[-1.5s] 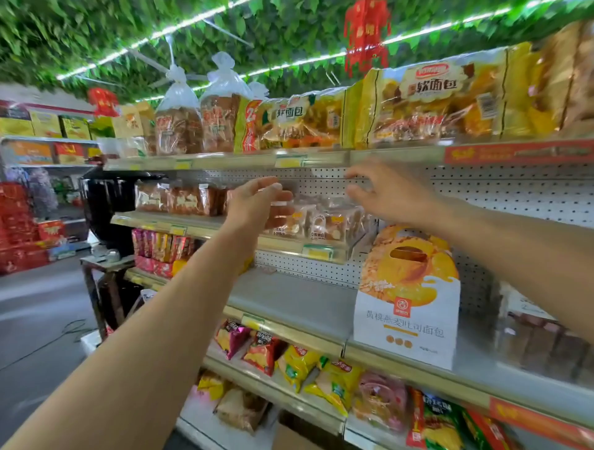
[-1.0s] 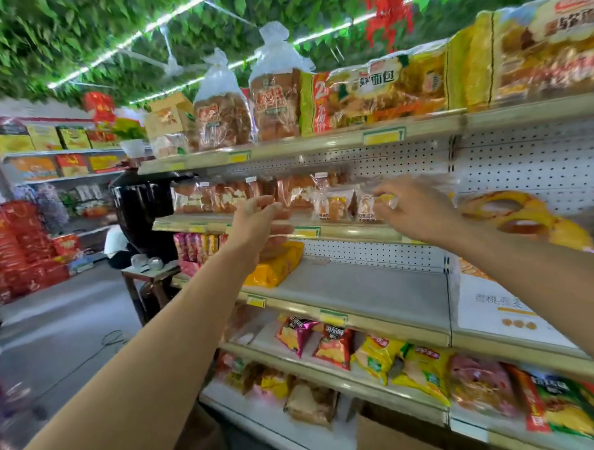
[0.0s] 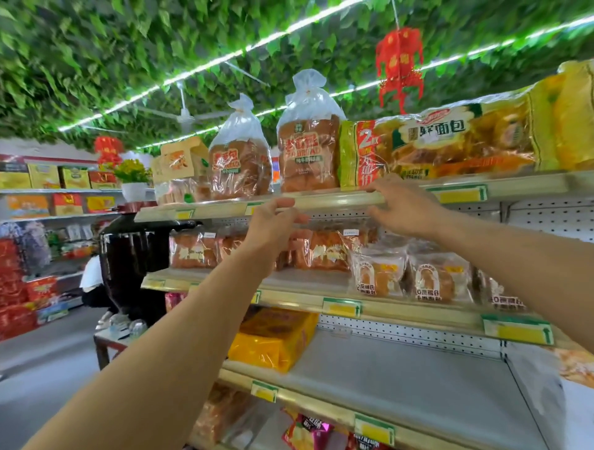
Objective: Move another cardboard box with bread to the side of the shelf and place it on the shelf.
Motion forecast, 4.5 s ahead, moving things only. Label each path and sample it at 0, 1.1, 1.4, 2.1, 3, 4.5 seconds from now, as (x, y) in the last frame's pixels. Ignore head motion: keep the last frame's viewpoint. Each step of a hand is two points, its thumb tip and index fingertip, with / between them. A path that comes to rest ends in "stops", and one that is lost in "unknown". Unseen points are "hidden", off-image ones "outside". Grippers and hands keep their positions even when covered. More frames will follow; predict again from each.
clear Old Bread bag: (309, 144) (310, 145) (313, 145) (321, 147) (332, 144) (332, 144)
clear Old Bread bag: (239, 160) (239, 160) (239, 160) (239, 160) (243, 158) (270, 156)
left hand: (298, 212)/(297, 201) (289, 171)/(280, 157) (294, 179)/(270, 154) (299, 185)/(287, 155) (228, 191)/(201, 168) (225, 177)/(218, 166)
right hand: (365, 206)/(362, 185) (326, 170)/(340, 166) (311, 173)/(320, 147) (315, 176)/(324, 155) (244, 186)/(251, 172) (242, 176)/(246, 164)

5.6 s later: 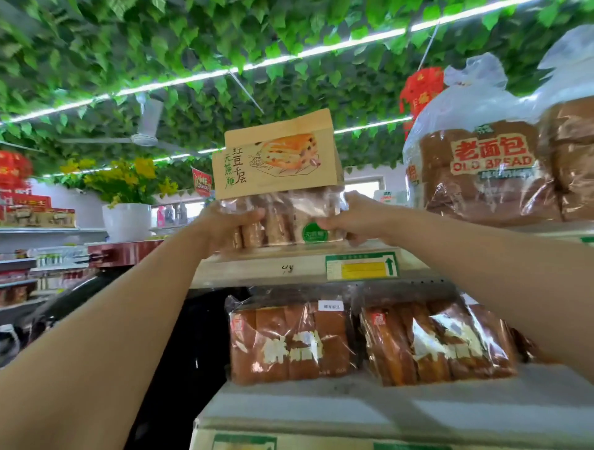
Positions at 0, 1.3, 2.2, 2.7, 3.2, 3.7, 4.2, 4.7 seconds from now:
wrapped brown bread loaf: (534, 345) (534, 345) (534, 345) (534, 345) (534, 345) (534, 345) (534, 345) (575, 321)
left hand: (274, 213)/(242, 202) (266, 305)/(244, 272) (257, 378)/(257, 299) (259, 367)/(256, 295) (379, 350)/(345, 314) (386, 347)/(366, 322) (410, 331)/(389, 297) (583, 337)/(513, 305)
right hand: (320, 223)/(341, 199) (296, 324)/(294, 307) (323, 369)/(304, 298) (327, 363)/(313, 291) (427, 339)/(453, 282) (480, 351)/(490, 329) (506, 350)/(513, 318) outside

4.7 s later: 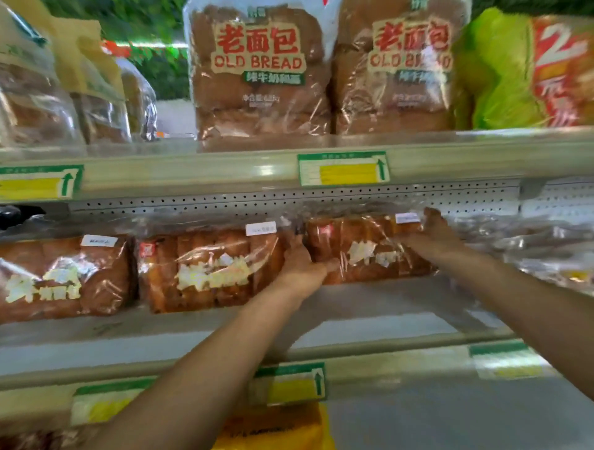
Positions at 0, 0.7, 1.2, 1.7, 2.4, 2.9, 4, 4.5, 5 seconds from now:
wrapped brown bread loaf: (369, 247) (363, 250) (364, 249) (359, 248) stops
small clear bread packet: hidden hidden hidden (560, 299) (560, 299) (560, 299) (562, 291) (551, 290) (531, 286)
left hand: (338, 261)/(303, 234) (309, 221)/(285, 227) (313, 222)/(288, 216) (302, 216)/(298, 220) (375, 267)/(371, 245) (471, 297)/(445, 262) (496, 236)/(473, 254) (469, 257)/(481, 252) (464, 227)/(443, 231)
right hand: (383, 234)/(414, 218) (396, 217)/(420, 209) (417, 209)/(419, 212) (422, 213)/(422, 214) (422, 202)/(411, 198) (493, 239)/(484, 248) (546, 314)/(517, 241) (546, 324)/(501, 234) (534, 313)/(487, 239)

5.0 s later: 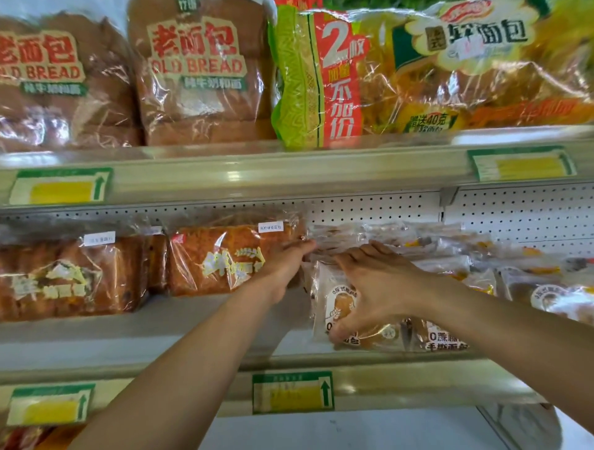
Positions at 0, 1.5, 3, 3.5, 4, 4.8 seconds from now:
small clear bread packet: (357, 308) (343, 307) (385, 325) (432, 324) stops
small clear bread packet: (452, 315) (452, 315) (454, 311) (435, 311) (437, 314) (430, 305)
left hand: (318, 239)/(311, 243) (343, 248)/(349, 247) (360, 319)/(347, 239) (451, 312)/(415, 272) (441, 302)/(407, 265) (429, 316)/(400, 241)
right hand: (326, 340)/(329, 253) (320, 336)/(342, 262) (412, 326)/(388, 223) (461, 347)/(428, 261) (464, 344)/(444, 270) (465, 331)/(415, 241)

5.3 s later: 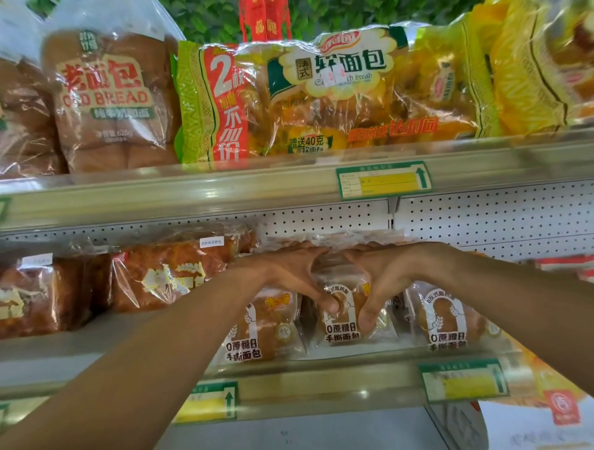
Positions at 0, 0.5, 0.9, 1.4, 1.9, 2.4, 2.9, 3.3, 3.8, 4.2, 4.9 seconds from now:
small clear bread packet: (262, 325) (262, 325) (268, 329) (265, 326) (270, 325) (267, 309) stops
small clear bread packet: (453, 317) (453, 317) (453, 317) (453, 317) (450, 313) (442, 311) (438, 310) (435, 308) (439, 311) (431, 307) (429, 310)
left hand: (336, 313)/(329, 248) (335, 305)/(322, 228) (290, 356)/(291, 265) (296, 352)/(284, 258) (326, 339)/(312, 251) (455, 334)/(425, 268) (448, 334)/(413, 259) (437, 327)/(404, 253) (458, 318)/(418, 240) (436, 292)/(410, 237) (441, 298)/(406, 240)
right hand: (362, 331)/(340, 248) (353, 334)/(322, 259) (346, 350)/(322, 262) (347, 349)/(329, 252) (408, 320)/(408, 244) (456, 346)/(443, 275) (466, 348)/(416, 277) (462, 313)/(430, 257) (467, 314)/(420, 246) (462, 308)/(417, 243) (439, 246)/(428, 254)

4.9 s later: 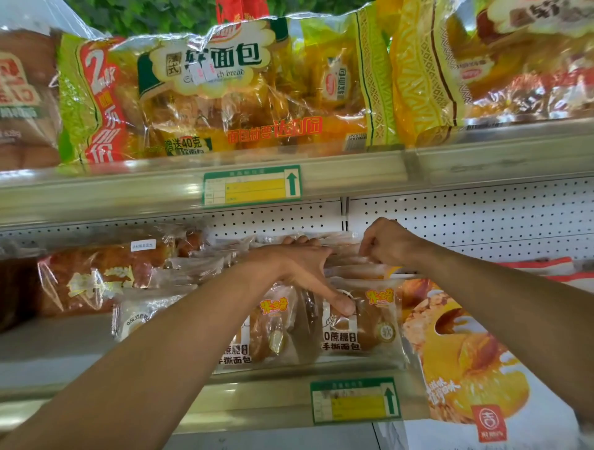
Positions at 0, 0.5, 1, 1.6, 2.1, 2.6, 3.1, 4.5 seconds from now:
small clear bread packet: (148, 315) (148, 315) (148, 315) (148, 315) (148, 315) (148, 315) (148, 315) (160, 323)
small clear bread packet: (360, 318) (361, 321) (360, 319) (361, 319) (362, 317) (360, 321) (356, 322) (330, 347)
left hand: (350, 309)/(336, 245) (353, 308)/(337, 244) (353, 308)/(337, 244) (351, 306)/(337, 246) (357, 314)/(345, 248) (352, 330)/(342, 257) (306, 329)/(293, 243) (198, 341)/(189, 288)
right hand: (373, 252)/(361, 259) (359, 241)/(359, 242) (379, 202)/(370, 232) (380, 203)/(354, 242) (398, 212)/(379, 244) (366, 271)/(365, 231) (344, 334)/(328, 268) (268, 340)/(247, 296)

